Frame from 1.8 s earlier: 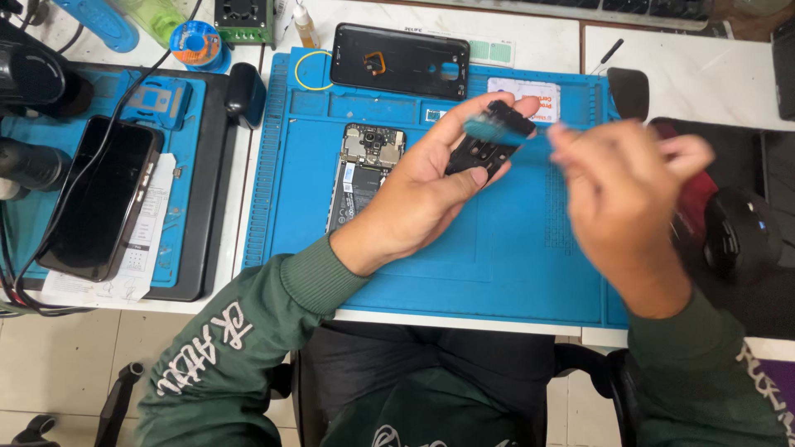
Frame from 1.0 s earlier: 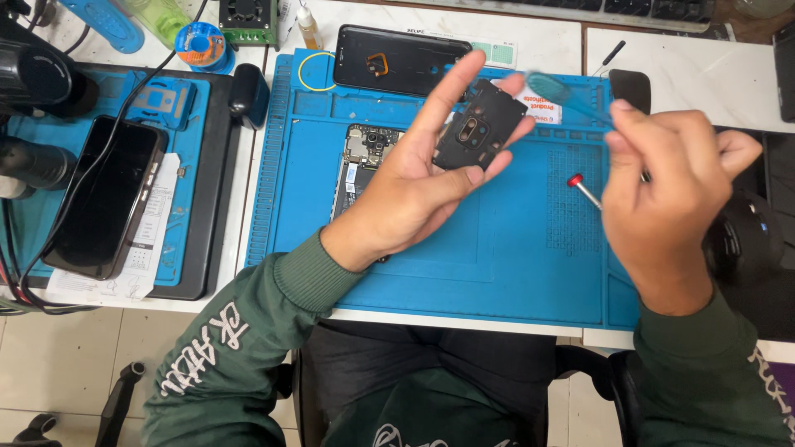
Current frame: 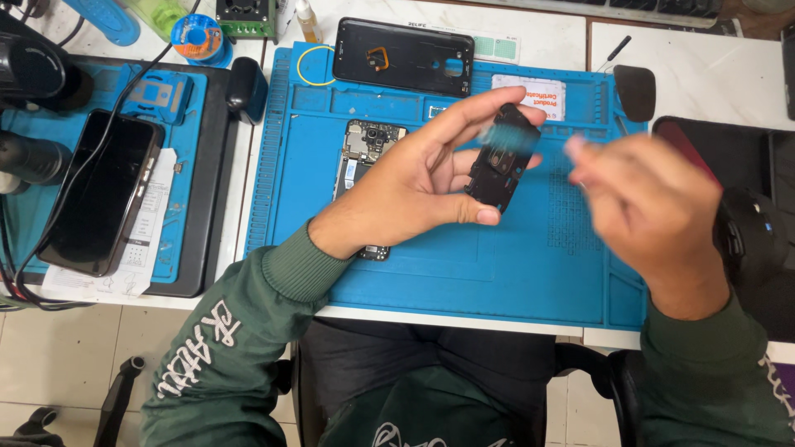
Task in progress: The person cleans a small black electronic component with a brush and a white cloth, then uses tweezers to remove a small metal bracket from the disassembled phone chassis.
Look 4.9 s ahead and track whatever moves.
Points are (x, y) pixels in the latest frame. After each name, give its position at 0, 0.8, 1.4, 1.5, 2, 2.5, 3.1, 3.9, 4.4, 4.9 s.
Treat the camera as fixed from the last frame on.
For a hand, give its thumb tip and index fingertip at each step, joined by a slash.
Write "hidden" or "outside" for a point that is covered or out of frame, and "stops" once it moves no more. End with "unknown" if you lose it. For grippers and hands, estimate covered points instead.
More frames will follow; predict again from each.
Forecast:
black plastic phone camera cover plate: (503, 159) (491, 133) (506, 165) (507, 166) (508, 161) (499, 163) stops
blue toothbrush: (566, 150) (590, 168) (575, 168) (556, 195) (570, 187) (588, 164) (577, 179) (590, 161) (588, 159) (580, 179)
left hand: (495, 220)/(515, 99) (495, 207)/(494, 78) (496, 225)/(513, 108) (496, 226)/(516, 113) (496, 222)/(522, 115) (484, 213)/(521, 120) (485, 222)/(528, 128) (485, 223)/(528, 119) (489, 226)/(525, 129) (484, 225)/(531, 124)
right hand: (587, 157)/(571, 138) (581, 168)/(582, 162) (584, 167)/(581, 167) (567, 187)/(564, 187) (574, 189)/(573, 180) (593, 166)/(602, 154) (587, 191)/(589, 173) (597, 169)/(605, 154) (595, 174)/(600, 152) (579, 181)/(586, 169)

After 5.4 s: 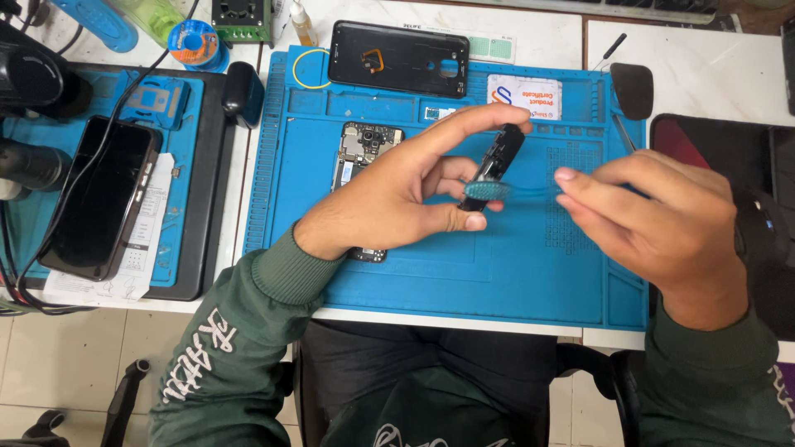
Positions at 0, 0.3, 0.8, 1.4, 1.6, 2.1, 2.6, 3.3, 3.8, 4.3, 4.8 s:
black plastic phone camera cover plate: (493, 166) (492, 166) (486, 166) (505, 167) (506, 184) (513, 188) (519, 197) stops
blue toothbrush: (555, 191) (574, 156) (592, 146) (683, 132) (657, 107) stops
long metal tweezers: (624, 133) (624, 133) (624, 133) (624, 133) (624, 133) (728, 130) (662, 183) (672, 201) (673, 208) (672, 210) (670, 229)
left hand: (481, 225)/(517, 120) (483, 230)/(508, 111) (479, 238)/(497, 110) (497, 224)/(518, 110) (501, 235)/(520, 137) (507, 229)/(536, 142) (520, 244)/(544, 148) stops
right hand: (560, 194)/(565, 174) (568, 179)/(573, 162) (591, 162)/(596, 141) (681, 142)/(699, 117) (634, 196)/(652, 163) (711, 155)/(741, 126) (581, 197)/(612, 180) (576, 204)/(609, 193) (576, 209)/(604, 196) (578, 207)/(606, 199) (566, 219)/(587, 213)

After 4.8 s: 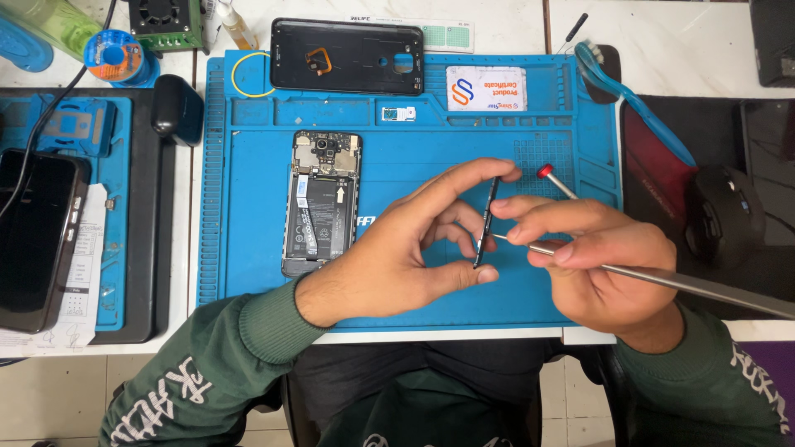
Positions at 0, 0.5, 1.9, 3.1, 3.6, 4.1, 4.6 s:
long metal tweezers: (652, 276) (649, 245) (649, 264) (651, 275) (649, 265) (644, 283) (632, 303)
left hand: (487, 280)/(507, 165) (487, 286)/(510, 166) (487, 285)/(513, 172) (485, 283)/(522, 186) (486, 287)/(522, 182) (487, 282)/(522, 178) (481, 261)/(510, 168)
right hand: (539, 245)/(561, 243) (558, 236)/(589, 221) (551, 248)/(573, 241) (557, 242)/(581, 236) (558, 243)/(569, 234) (547, 261)/(562, 248) (525, 243)/(537, 250)

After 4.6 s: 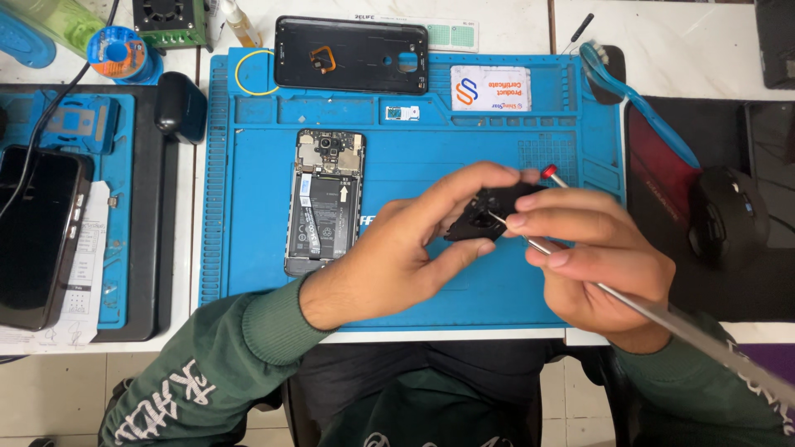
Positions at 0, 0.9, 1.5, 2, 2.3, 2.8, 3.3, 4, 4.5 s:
black plastic phone camera cover plate: (491, 212) (484, 209) (438, 214) (443, 215) (440, 213) (441, 214) (442, 216) (438, 235) (436, 239)
long metal tweezers: (640, 308) (616, 325) (586, 313) (593, 297) (594, 288) (594, 298) (594, 299) (586, 290) (586, 296)
left hand: (486, 262)/(517, 168) (480, 246)/(499, 204) (422, 174)/(470, 204) (439, 177)/(464, 202) (433, 172)/(460, 201) (435, 177)/(459, 203) (435, 185)/(453, 186) (437, 201)/(453, 207) (438, 201)/(451, 212)
right hand: (530, 244)/(543, 252) (527, 263)/(558, 259) (504, 266)/(515, 256) (499, 248)/(514, 242) (504, 242)/(512, 235) (499, 260)/(510, 246) (499, 245)/(510, 233) (504, 263)/(510, 255) (496, 270)/(501, 260)

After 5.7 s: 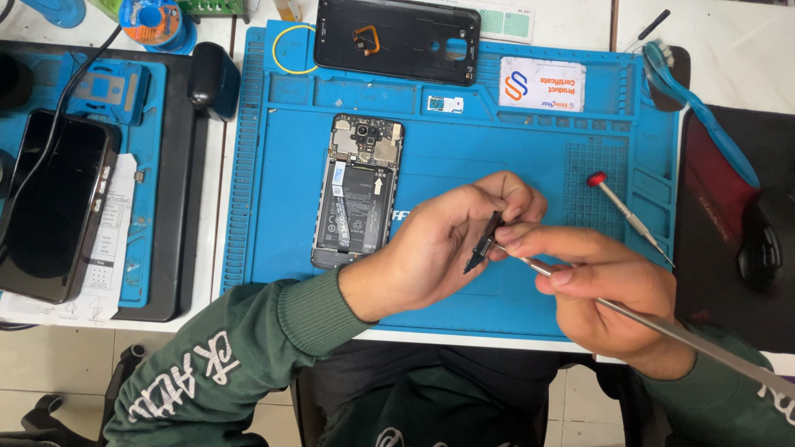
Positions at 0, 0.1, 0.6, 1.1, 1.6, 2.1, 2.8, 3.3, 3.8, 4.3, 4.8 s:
black plastic phone camera cover plate: (482, 242) (483, 242) (483, 242) (465, 247) (469, 249) (467, 251) (470, 247) (466, 257) (467, 264) (479, 242) (511, 228)
long metal tweezers: (646, 319) (647, 318) (645, 293) (626, 334) (622, 328) (619, 319) (627, 313) (628, 322) (646, 297) (639, 327) (609, 226)
left hand: (493, 204)/(505, 220) (493, 204)/(505, 220) (493, 201)/(501, 225) (482, 187)/(499, 179) (486, 175)/(508, 192) (490, 174)/(507, 192) (494, 179)/(506, 194) (504, 188)/(531, 163) (506, 199)/(536, 140) (471, 160)/(502, 137) (523, 310)/(555, 195)
right hand: (543, 271)/(558, 270) (544, 274)/(559, 270) (549, 269)/(561, 260) (516, 281)/(535, 274) (530, 281)/(546, 276) (532, 279)/(539, 275) (531, 277)/(547, 268) (530, 263)/(536, 274) (545, 263)/(562, 252) (545, 255)/(579, 264) (542, 227)/(577, 203)

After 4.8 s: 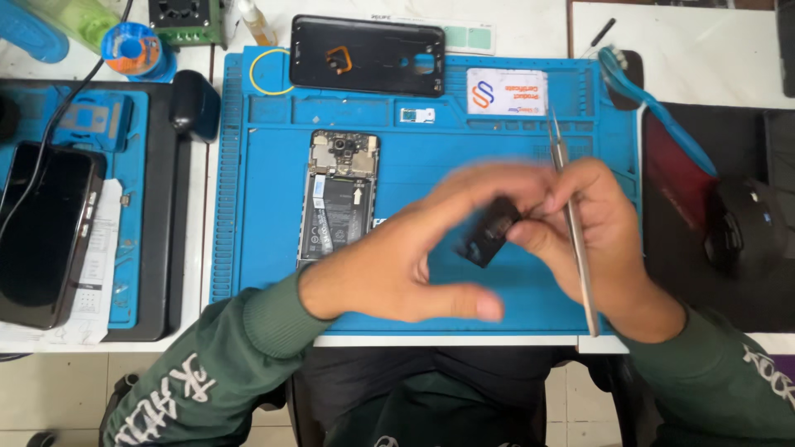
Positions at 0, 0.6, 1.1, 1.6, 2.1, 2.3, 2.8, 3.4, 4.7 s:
black plastic phone camera cover plate: (489, 231) (503, 241) (504, 239) (503, 239) (508, 228) (478, 191) (463, 206) (477, 178) (469, 173)
blue toothbrush: (656, 109) (656, 109) (656, 109) (656, 109) (656, 109) (656, 109) (682, 111) (606, 156) (559, 185)
long metal tweezers: (573, 221) (683, 259) (670, 286) (672, 275) (704, 226) (575, 174) (541, 212) stops
left hand: (492, 302)/(514, 193) (516, 296)/(536, 209) (514, 284)/(535, 201) (505, 273)/(535, 199) (510, 288)/(528, 196) (447, 184)/(519, 132) (423, 162)/(519, 165) (449, 161)/(495, 120) (432, 136)/(492, 120)
right hand: (518, 228)/(548, 203) (612, 248)/(634, 219) (570, 260)/(595, 241) (576, 242)/(622, 224) (625, 212)/(663, 180) (558, 220)/(563, 189) (683, 133)/(704, 104) (650, 166)/(630, 150) (606, 186)/(576, 174)

